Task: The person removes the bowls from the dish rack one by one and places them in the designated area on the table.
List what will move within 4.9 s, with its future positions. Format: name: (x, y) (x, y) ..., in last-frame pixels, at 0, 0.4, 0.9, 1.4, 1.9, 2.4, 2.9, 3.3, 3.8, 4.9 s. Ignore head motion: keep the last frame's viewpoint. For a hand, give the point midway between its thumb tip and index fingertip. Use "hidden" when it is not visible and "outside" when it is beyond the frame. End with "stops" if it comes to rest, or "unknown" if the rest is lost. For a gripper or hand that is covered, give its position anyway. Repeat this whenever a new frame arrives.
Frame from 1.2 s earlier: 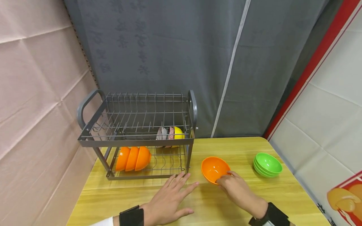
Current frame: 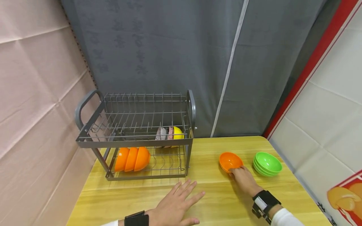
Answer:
right hand: (233, 178) (233, 172) (231, 172) (229, 166) (220, 169) (212, 176) (203, 186) (198, 190) (194, 194) (193, 194)

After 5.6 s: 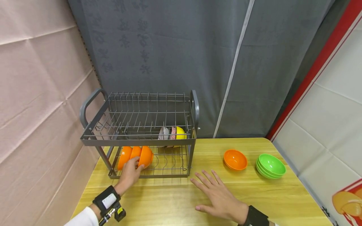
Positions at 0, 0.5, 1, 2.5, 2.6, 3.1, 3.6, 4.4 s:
orange bowl: (146, 157) (146, 157) (154, 160) (164, 170) (164, 171) (164, 173) (165, 175) (169, 178)
left hand: (142, 163) (142, 162) (150, 167) (161, 181) (162, 182) (166, 188) (169, 193) (170, 199)

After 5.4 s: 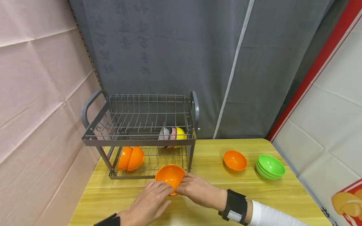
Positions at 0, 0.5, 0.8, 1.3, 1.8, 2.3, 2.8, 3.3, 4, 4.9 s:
orange bowl: (171, 178) (175, 180) (179, 180) (187, 179) (196, 174) (209, 168) (220, 162) (230, 157) (236, 156) (235, 157)
left hand: (174, 200) (180, 199) (180, 199) (184, 200) (188, 200) (193, 201) (198, 204) (201, 207) (204, 212) (202, 212)
right hand: (179, 197) (181, 198) (186, 198) (196, 198) (204, 194) (216, 186) (228, 180) (236, 173) stops

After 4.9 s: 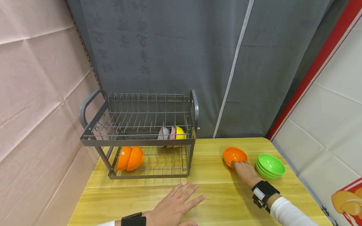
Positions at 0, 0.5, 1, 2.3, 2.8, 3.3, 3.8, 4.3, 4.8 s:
left hand: (202, 212) (202, 211) (200, 209) (188, 199) (184, 195) (176, 187) (169, 185) (154, 168) (138, 157)
right hand: (237, 170) (230, 163) (223, 164) (203, 180) (196, 188) (188, 192) (184, 196) stops

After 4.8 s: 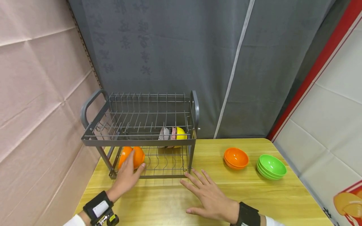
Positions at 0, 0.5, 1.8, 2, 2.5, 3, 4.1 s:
orange bowl: (137, 157) (137, 158) (150, 163) (150, 163) (152, 165) (156, 168) (163, 172)
left hand: (138, 157) (132, 162) (147, 171) (149, 174) (154, 182) (157, 189) (164, 193)
right hand: (183, 197) (183, 196) (174, 184) (172, 180) (167, 175) (165, 179) (173, 189)

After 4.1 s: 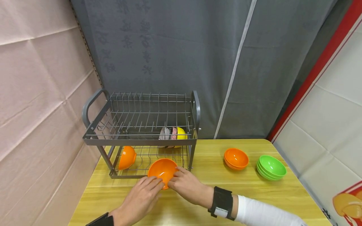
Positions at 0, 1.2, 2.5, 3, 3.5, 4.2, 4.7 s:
orange bowl: (163, 172) (182, 178) (214, 169) (224, 166) (234, 162) (239, 155) (236, 154)
left hand: (164, 193) (176, 196) (191, 196) (197, 198) (204, 208) (210, 213) (210, 212)
right hand: (173, 189) (192, 195) (222, 187) (230, 184) (239, 179) (244, 171) (241, 168)

